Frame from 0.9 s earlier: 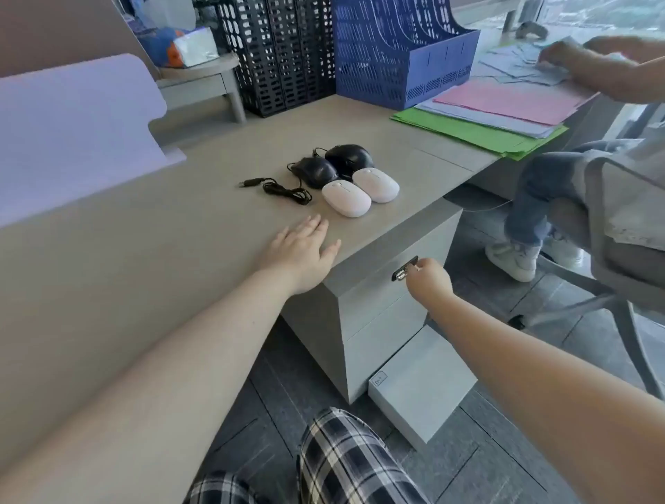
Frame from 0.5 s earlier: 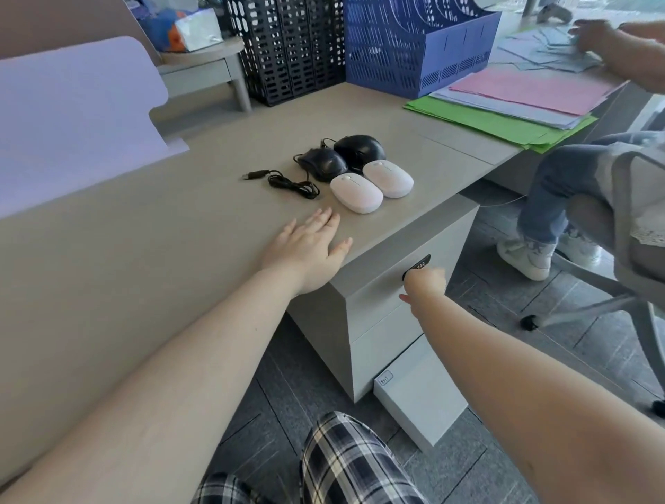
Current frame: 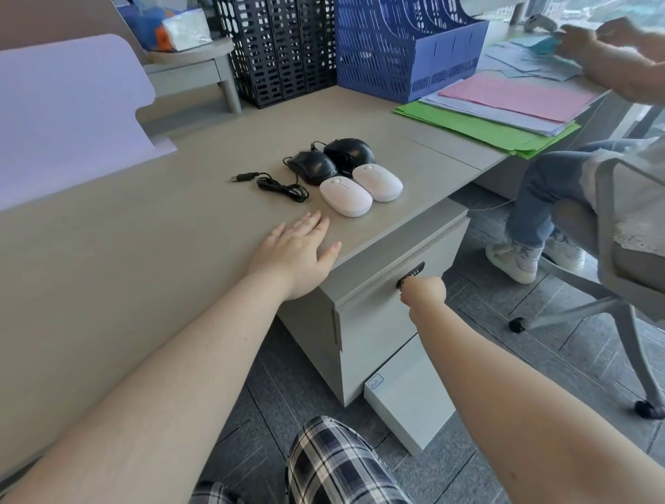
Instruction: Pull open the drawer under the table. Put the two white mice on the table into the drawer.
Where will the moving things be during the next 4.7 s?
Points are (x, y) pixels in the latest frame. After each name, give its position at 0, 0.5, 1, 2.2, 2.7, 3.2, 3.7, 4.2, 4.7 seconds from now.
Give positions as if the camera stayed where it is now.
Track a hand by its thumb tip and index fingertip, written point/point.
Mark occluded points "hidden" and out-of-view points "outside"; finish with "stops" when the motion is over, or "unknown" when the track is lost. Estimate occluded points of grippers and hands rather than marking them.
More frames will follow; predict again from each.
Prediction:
beige cabinet drawer: (399, 281) (413, 294) (450, 338) (467, 362) stops
white wireless mouse: (345, 196) (345, 196) (345, 196) (347, 196) (351, 197) (434, 243) (425, 308) (423, 321) (418, 321)
white wireless mouse: (377, 182) (377, 182) (377, 182) (377, 182) (382, 185) (468, 247) (450, 304) (440, 305) (442, 306)
left hand: (334, 240)/(324, 212) (344, 261)/(332, 226) (364, 289)/(348, 245) (364, 217)/(340, 200) (383, 211)/(333, 169) (467, 262)/(408, 225) (445, 326)/(404, 282) (452, 340)/(405, 289) (442, 302)/(410, 276)
right hand: (409, 281)/(412, 281) (417, 304)/(405, 307) (496, 369)/(503, 386) (402, 200)/(410, 191) (379, 200)/(388, 172) (464, 266)/(487, 217) (449, 324)/(460, 280) (437, 322)/(446, 284) (450, 288)/(449, 279)

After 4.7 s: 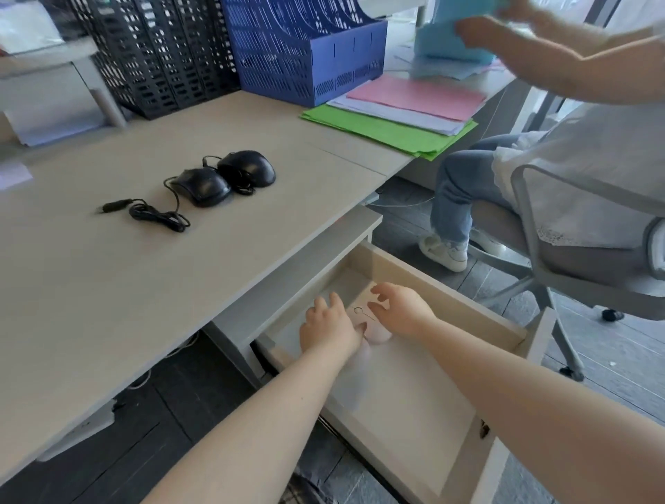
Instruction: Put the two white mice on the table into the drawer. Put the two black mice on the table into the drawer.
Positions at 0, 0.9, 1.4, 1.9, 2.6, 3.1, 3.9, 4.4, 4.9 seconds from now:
black wired mouse: (202, 186) (204, 187) (199, 190) (219, 226) (278, 237) (389, 351) (391, 386) (396, 393) (395, 404)
black wired mouse: (246, 169) (243, 169) (243, 169) (277, 185) (355, 220) (434, 330) (417, 359) (412, 358) (429, 370)
left hand: (364, 319)/(331, 293) (241, 192)/(205, 157) (217, 199)/(212, 175) (226, 236)/(231, 205) (287, 250)/(293, 217) (392, 357)/(395, 328) (423, 403)/(397, 377) (403, 401)/(394, 375) (385, 320)/(373, 300)
right hand: (371, 302)/(371, 291) (240, 190)/(251, 143) (236, 188)/(250, 161) (262, 207)/(274, 183) (341, 237)/(350, 203) (432, 345)/(427, 305) (418, 376)/(409, 341) (405, 376)/(402, 340) (488, 349)/(470, 329)

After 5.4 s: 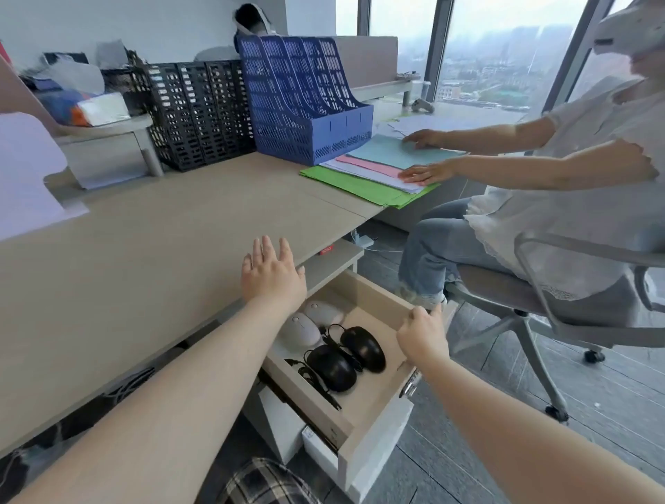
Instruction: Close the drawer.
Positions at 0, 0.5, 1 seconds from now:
beige cabinet drawer: (351, 364) (334, 339) (326, 330)
left hand: (299, 263)/(279, 233) (280, 251)/(261, 238) (279, 247)/(263, 231)
right hand: (412, 328)/(406, 328) (365, 312)/(358, 312) (335, 306)/(333, 290)

